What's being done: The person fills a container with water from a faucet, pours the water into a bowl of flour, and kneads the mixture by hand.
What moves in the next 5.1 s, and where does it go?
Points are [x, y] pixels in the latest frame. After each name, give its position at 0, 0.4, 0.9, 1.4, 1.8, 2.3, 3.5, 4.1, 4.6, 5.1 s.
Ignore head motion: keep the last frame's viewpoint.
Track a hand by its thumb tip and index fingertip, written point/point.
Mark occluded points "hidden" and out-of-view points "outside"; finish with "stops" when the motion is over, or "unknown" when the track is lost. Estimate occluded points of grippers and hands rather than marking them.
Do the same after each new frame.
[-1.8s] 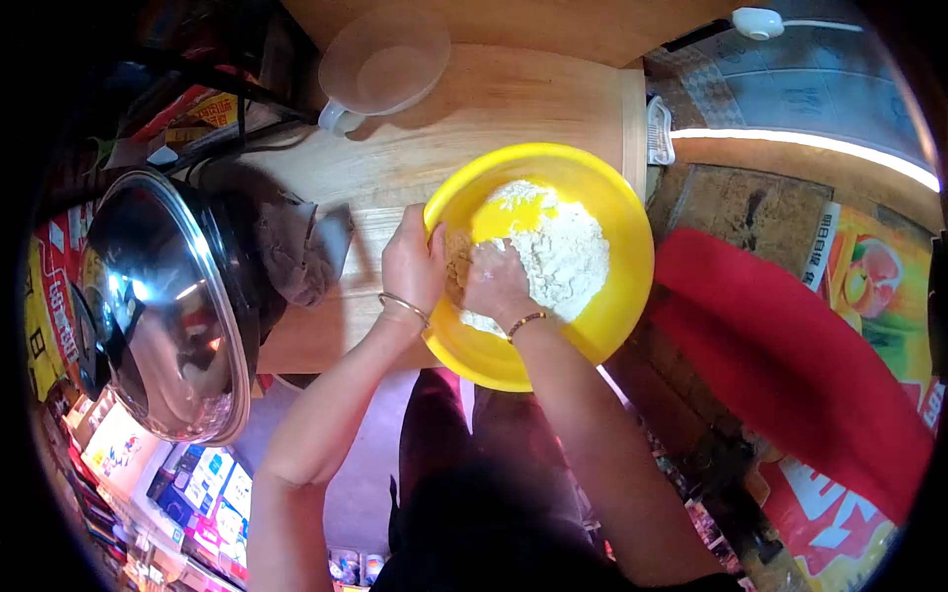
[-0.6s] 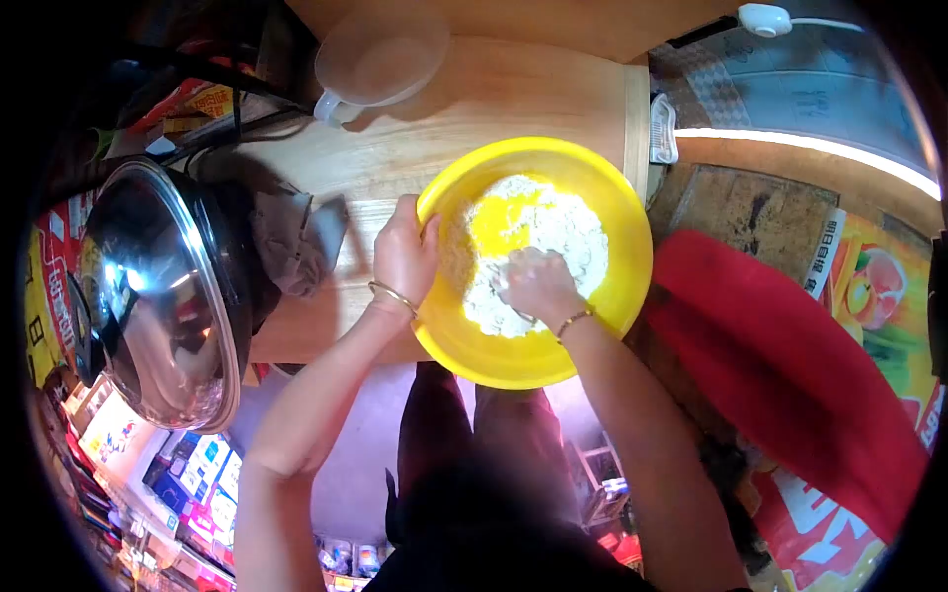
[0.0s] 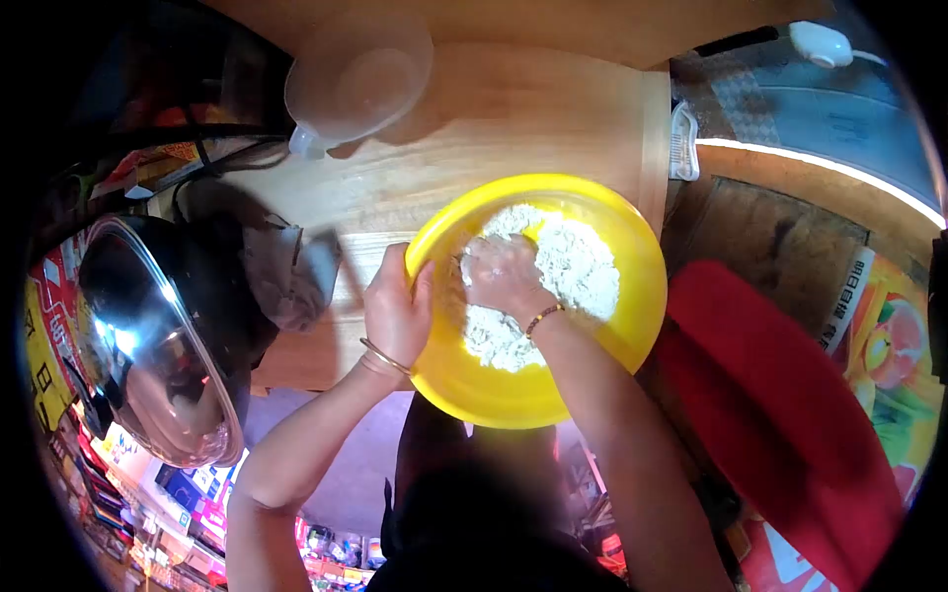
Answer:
yellow plastic mixing bowl: [535, 300] [529, 304] [508, 301] [500, 319] [499, 307] [500, 325] [501, 319] [501, 321] [502, 311] [492, 320]
white flour dough: [536, 281] [535, 283] [506, 280] [507, 296] [503, 287] [520, 319] [505, 297] [511, 307] [506, 290] [496, 310]
left hand: [429, 263]/[417, 258] [419, 319]/[405, 306] [392, 257]/[372, 222] [398, 272]/[388, 241] [398, 269]/[385, 238] [396, 265]/[383, 238] [398, 268]/[388, 241] [399, 268]/[390, 245] [395, 271]/[388, 244] [381, 335]/[361, 314]
right hand: [468, 268]/[475, 269] [446, 270]/[458, 261] [460, 277]/[464, 249] [447, 297]/[454, 288] [434, 274]/[442, 271] [500, 375]/[504, 358] [428, 281]/[450, 270] [449, 315]/[461, 312] [435, 283]/[443, 280] [446, 308]/[456, 296]

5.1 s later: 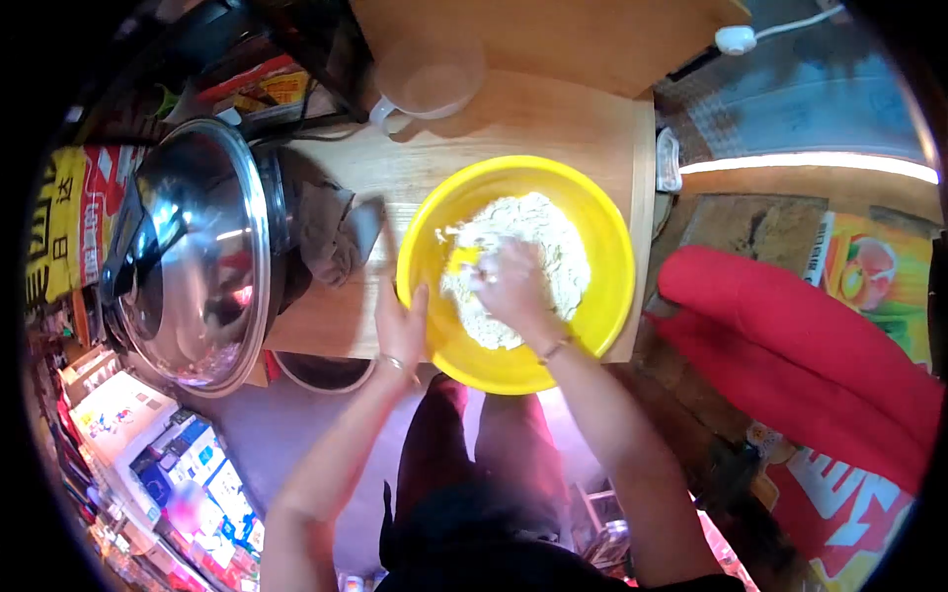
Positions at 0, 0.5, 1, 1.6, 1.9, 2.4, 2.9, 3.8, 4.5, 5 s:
yellow plastic mixing bowl: [515, 274] [515, 273] [516, 256] [518, 274] [511, 268] [512, 253] [515, 276] [520, 258] [508, 257] [491, 265]
white flour dough: [518, 266] [510, 282] [511, 264] [518, 290] [517, 282] [510, 267] [515, 289] [522, 275] [516, 257] [490, 268]
left hand: [420, 279]/[405, 260] [424, 235]/[415, 206] [430, 236]/[422, 212] [428, 231]/[418, 209] [430, 234]/[422, 214] [429, 234]/[422, 213] [431, 230]/[418, 218] [439, 231]/[429, 216] [425, 276]/[413, 264] [405, 221]/[394, 218]
right hand: [479, 260]/[487, 254] [470, 293]/[477, 275] [454, 247]/[467, 239] [493, 315]/[498, 302] [489, 284]/[497, 278] [466, 252]/[471, 240] [488, 317]/[498, 298] [472, 259]/[490, 262] [440, 259]/[451, 246] [464, 271]/[467, 255]

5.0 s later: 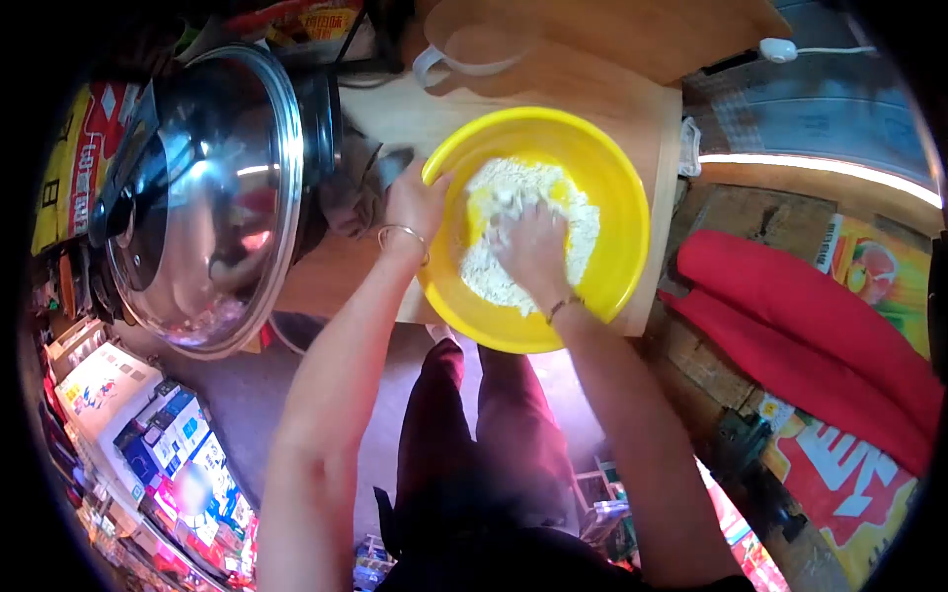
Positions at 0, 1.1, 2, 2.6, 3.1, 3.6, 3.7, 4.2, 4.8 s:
yellow plastic mixing bowl: [533, 229] [529, 233] [527, 212] [525, 233] [530, 217] [527, 214] [526, 218] [518, 221] [525, 203]
white flour dough: [527, 234] [522, 242] [512, 225] [536, 272] [526, 236] [516, 225] [517, 222] [532, 252] [521, 227]
right hand: [501, 234]/[504, 219] [506, 250]/[501, 227] [466, 219]/[477, 203] [523, 299]/[519, 290] [485, 231]/[497, 222] [469, 206]/[477, 201] [468, 208]/[479, 200] [509, 282]/[526, 283] [471, 217]/[486, 221]

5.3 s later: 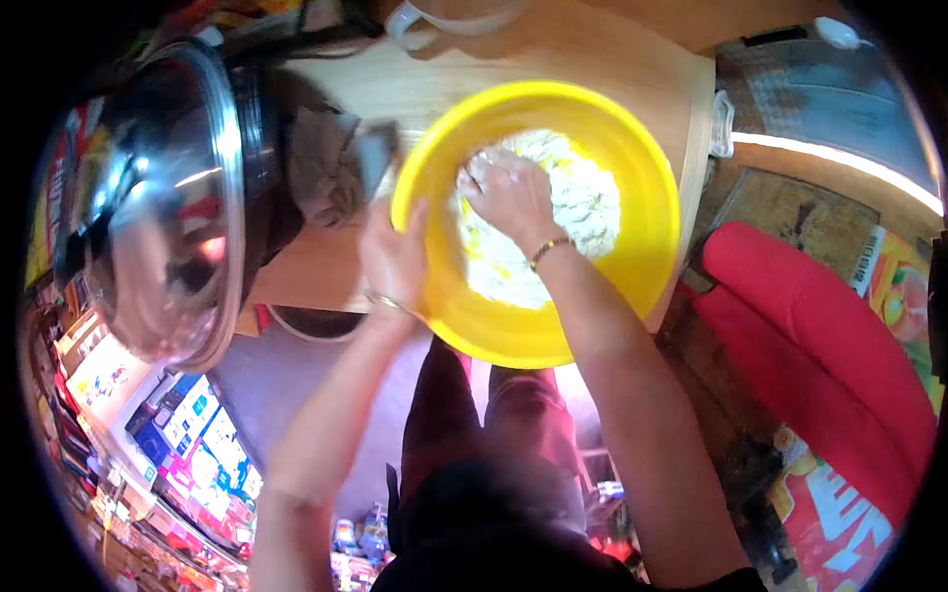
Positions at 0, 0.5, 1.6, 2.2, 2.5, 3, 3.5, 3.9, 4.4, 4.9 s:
yellow plastic mixing bowl: [536, 223] [534, 239] [539, 218] [539, 207] [541, 198] [539, 215] [541, 209] [542, 197] [540, 212] [539, 208]
white flour dough: [538, 215] [526, 239] [529, 242] [533, 220] [529, 208] [533, 240] [541, 230] [534, 202] [535, 217] [541, 230]
left hand: [431, 212]/[419, 206] [442, 172]/[422, 169] [435, 163]/[416, 162] [440, 164]/[427, 166] [441, 165]/[429, 164] [436, 152]/[419, 150] [436, 161]/[422, 161] [434, 159]/[421, 163] [434, 147]/[416, 147] [430, 162]/[415, 161]
right hand: [463, 186]/[474, 182] [498, 228]/[509, 216] [510, 265]/[520, 248] [481, 196]/[501, 195] [472, 183]/[489, 181] [515, 260]/[536, 246] [498, 207]/[520, 219] [484, 162]/[505, 180] [489, 190]/[516, 196] [499, 219]/[520, 229]

